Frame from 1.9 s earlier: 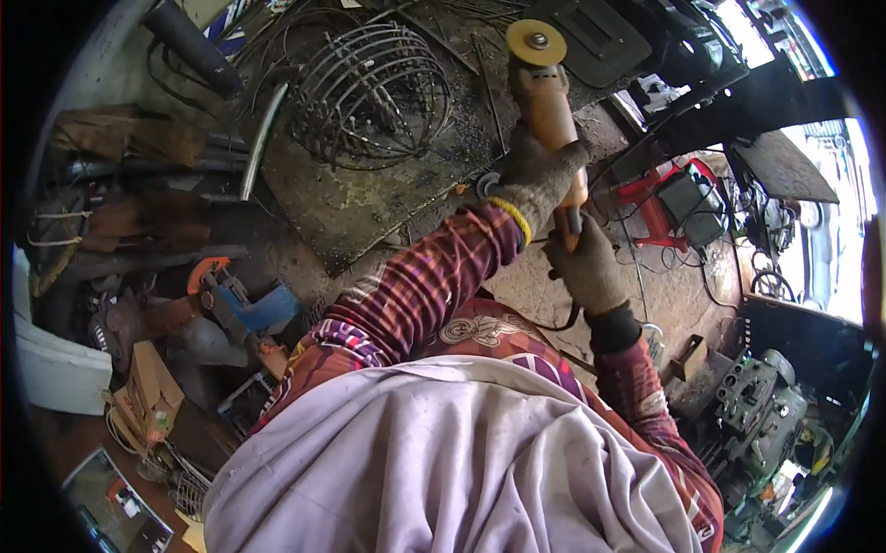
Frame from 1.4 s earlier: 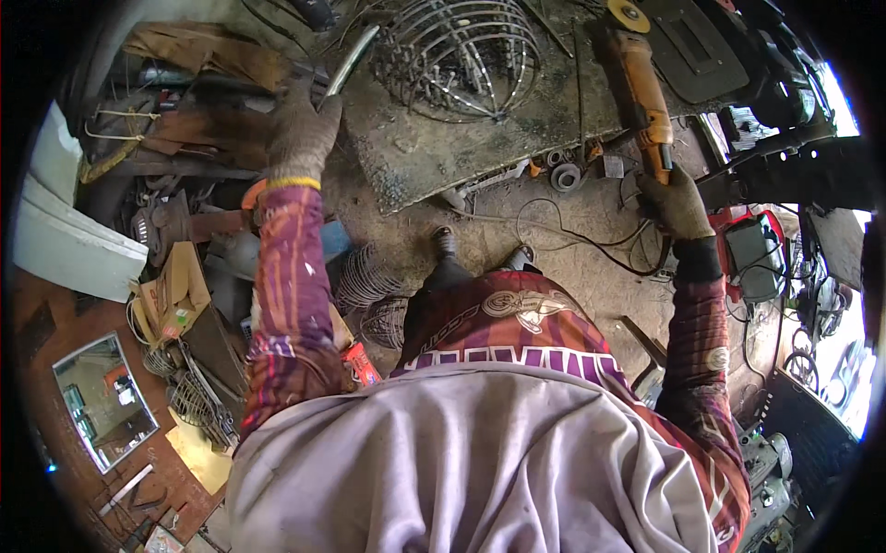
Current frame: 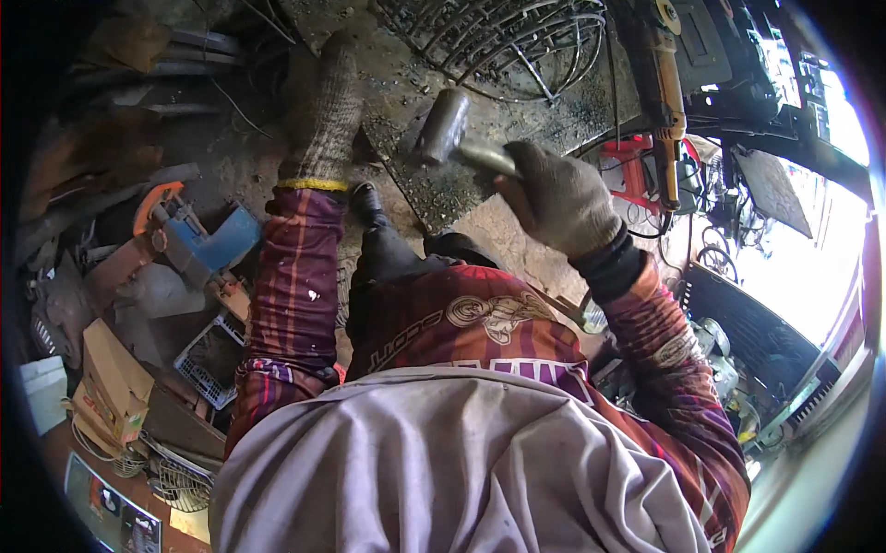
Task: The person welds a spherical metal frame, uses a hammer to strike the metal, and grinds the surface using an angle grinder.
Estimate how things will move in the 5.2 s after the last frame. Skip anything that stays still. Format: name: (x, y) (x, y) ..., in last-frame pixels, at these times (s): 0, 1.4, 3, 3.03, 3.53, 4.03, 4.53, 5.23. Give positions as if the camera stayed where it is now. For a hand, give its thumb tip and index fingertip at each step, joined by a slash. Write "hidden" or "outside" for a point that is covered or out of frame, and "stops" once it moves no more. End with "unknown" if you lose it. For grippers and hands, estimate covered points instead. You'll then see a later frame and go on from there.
steel hammer with metal pipe handle: (487, 159) (494, 137) (497, 227) (501, 232) (515, 213) (482, 144) (473, 189) (494, 134)
left hand: (351, 41)/(325, 42) (340, 72)/(328, 46) (371, 51)/(328, 31) (395, 62)/(355, 37) (402, 66)/(355, 37) (358, 59)/(299, 55) (371, 57)/(328, 47) (371, 59)/(321, 44)
right hand: (500, 184)/(511, 161) (489, 183)/(516, 171) (501, 255)/(519, 240) (504, 260)/(521, 244) (525, 240)/(531, 219) (499, 172)/(516, 161) (493, 205)/(516, 186) (506, 160)/(527, 151)

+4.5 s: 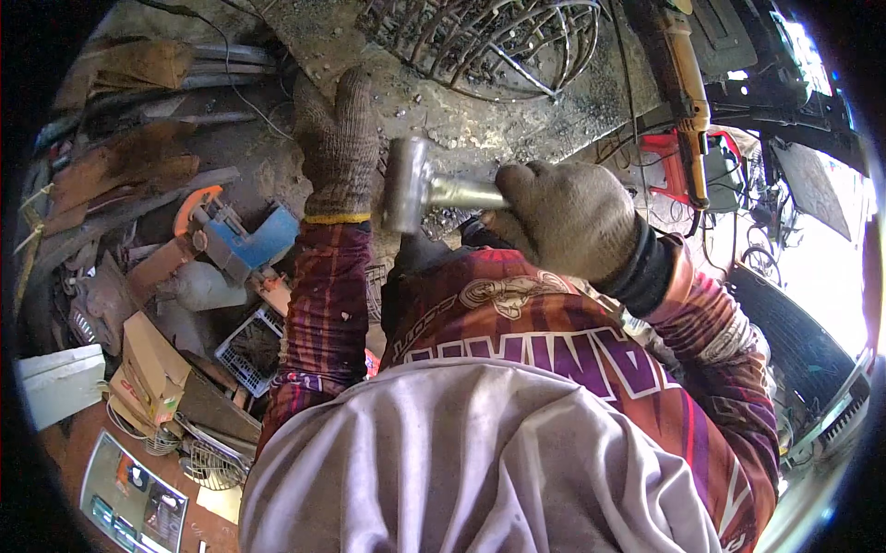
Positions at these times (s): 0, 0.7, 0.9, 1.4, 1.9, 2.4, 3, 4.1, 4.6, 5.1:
orange angle grinder: (687, 86) (687, 86) (687, 86) (687, 86) (687, 86) (687, 86) (687, 86) (687, 86) (697, 90) (712, 88)
steel hammer with metal pipe handle: (473, 195) (495, 137) (463, 205) (517, 202) (553, 210) (565, 207) (573, 199) (345, 99) (384, 102) (473, 101)
left hand: (366, 71)/(330, 64) (367, 73)/(323, 61) (364, 67)/(324, 59) (379, 73)/(325, 52) (476, 80)/(443, 17) (381, 124)/(323, 83) (386, 132)/(331, 100) (370, 134)/(363, 141) (420, 136)/(361, 155) (678, 155)/(634, 117)
right hand: (491, 211)/(518, 190) (507, 164)/(531, 153) (500, 195)/(526, 174) (507, 236)/(520, 216) (535, 231)/(522, 223) (555, 220)/(536, 207) (560, 209)/(551, 211) (688, 153)/(661, 143) (670, 152)/(653, 139) (684, 180)/(679, 156)

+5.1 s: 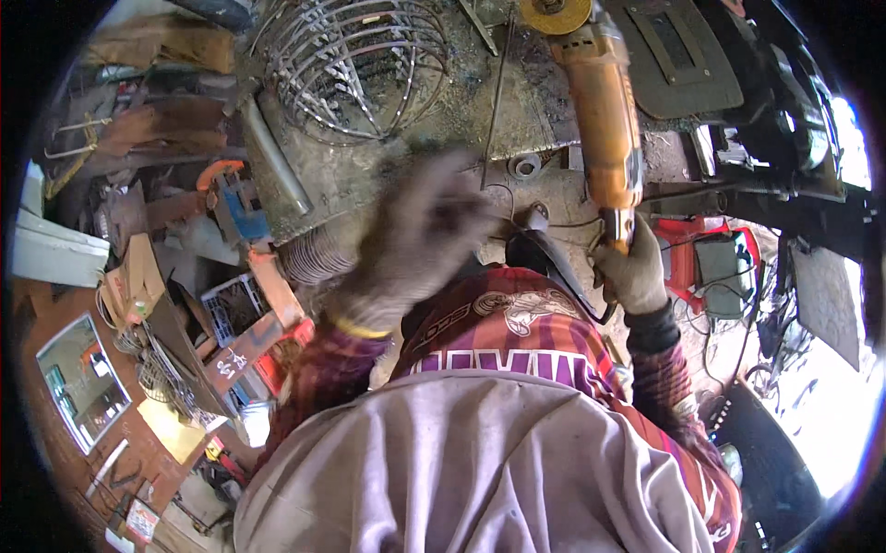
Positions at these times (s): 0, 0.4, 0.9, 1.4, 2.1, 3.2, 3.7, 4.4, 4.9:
orange angle grinder: (605, 118) (576, 120) (525, 120) (488, 124) (491, 118) (511, 121) (498, 119) stops
left hand: (486, 196)/(461, 155) (620, 176)/(600, 153) (615, 193)/(590, 155) (595, 172)/(574, 151) (599, 168)/(579, 151) (606, 159)/(582, 148) (591, 151)/(575, 139) (584, 153)/(568, 140) (574, 147)/(572, 144)
right hand: (597, 250)/(603, 223) (620, 267)/(635, 223) (611, 296)/(616, 241) (594, 293)/(608, 237) (588, 279)/(609, 230) (611, 273)/(625, 226) (598, 267)/(612, 216) (596, 273)/(605, 220) (600, 265)/(608, 214)

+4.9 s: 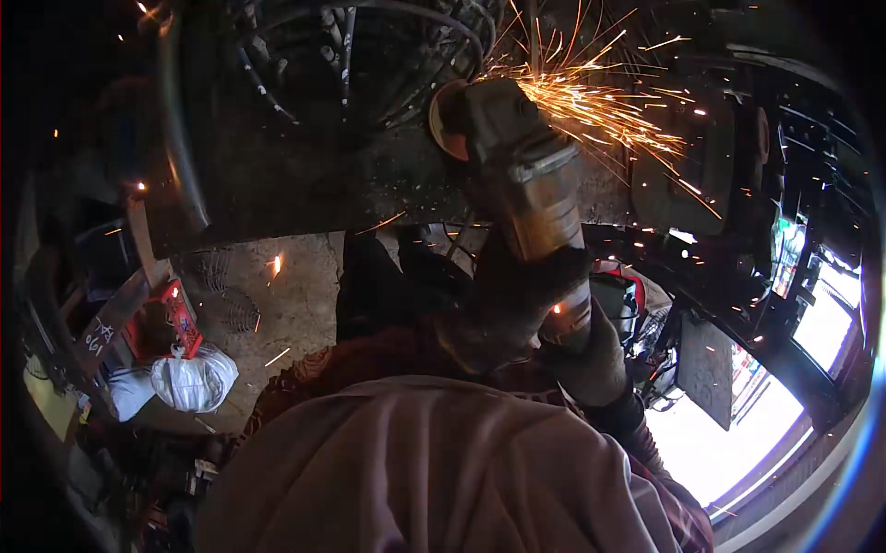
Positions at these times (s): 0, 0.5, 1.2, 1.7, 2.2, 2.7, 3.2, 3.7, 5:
orange angle grinder: (534, 200) (642, 207) (624, 166) (596, 153) (629, 203) stops
steel hammer with metal pipe handle: (176, 124) (176, 124) (176, 124) (165, 93) (107, 124) (558, 226) (427, 180) (475, 219) (491, 241)
left hand: (581, 255)/(567, 231) (656, 265)/(629, 204) (612, 220)/(595, 176) (194, 141)/(150, 124) (167, 168)/(159, 159) (409, 313)/(425, 256) (210, 133)/(201, 81) (222, 141)/(224, 87) (207, 180)/(203, 131)
right hand: (537, 345)/(557, 293) (614, 329)/(575, 298) (557, 293)/(559, 266) (555, 266)/(553, 246) (599, 296)/(647, 261) (551, 213)/(527, 191) (452, 164)/(419, 157) (500, 197)/(470, 193) (484, 246)/(469, 223)

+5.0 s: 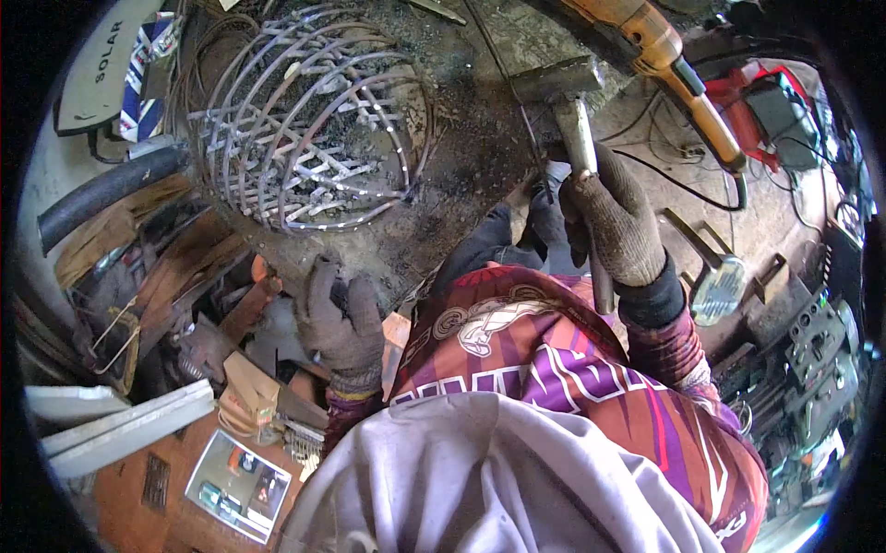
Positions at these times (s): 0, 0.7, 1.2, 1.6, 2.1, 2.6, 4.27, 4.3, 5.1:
steel hammer with metal pipe handle: (584, 159) (591, 135) (589, 130) (594, 141) (331, 282) (325, 291) (242, 202) (241, 202) (227, 225)
left hand: (360, 278)/(330, 258) (354, 273)/(328, 267) (353, 269)/(327, 259) (448, 286)/(422, 267) (453, 321)/(430, 293) (367, 295)/(369, 298) (277, 223)/(258, 226) (279, 225)/(259, 226) (273, 187)/(204, 156)
right hand: (578, 171)/(561, 155) (583, 149)/(579, 171) (577, 140)/(575, 161) (583, 164)/(575, 159) (459, 343)/(421, 245) (704, 169)/(706, 100) (503, 294)/(503, 250) (503, 297)/(503, 254) (588, 241)/(595, 223)

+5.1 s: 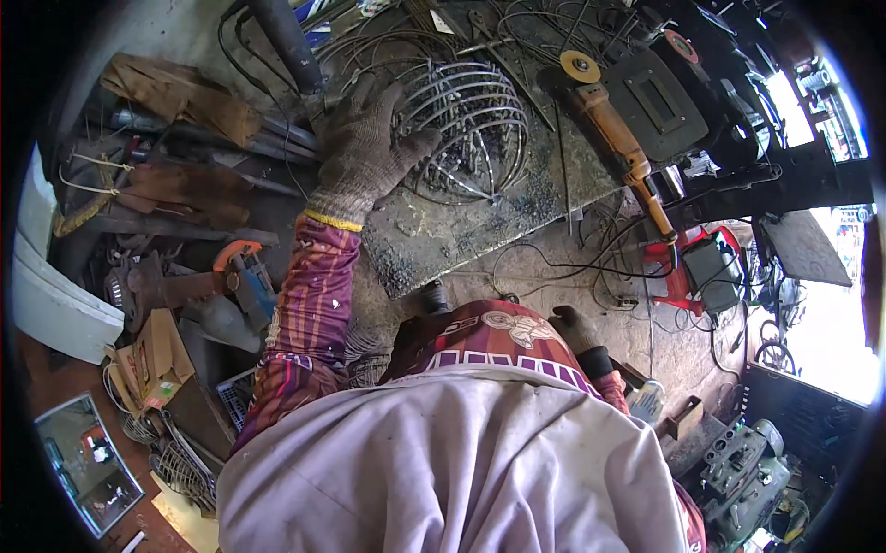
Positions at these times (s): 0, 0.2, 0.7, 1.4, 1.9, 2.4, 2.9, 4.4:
left hand: (435, 135)/(396, 86) (434, 150)/(391, 88) (451, 173)/(408, 103) (468, 194)/(440, 127) (466, 195)/(441, 144) (469, 190)/(444, 133) (449, 164)/(409, 101) (355, 57)/(349, 52)
right hand: (550, 320)/(555, 311) (550, 331)/(556, 325) (553, 327)/(557, 322) (550, 327)/(555, 323) (546, 322)/(552, 319) (550, 336)/(552, 337) (545, 346)/(548, 349) (541, 360)/(540, 362)

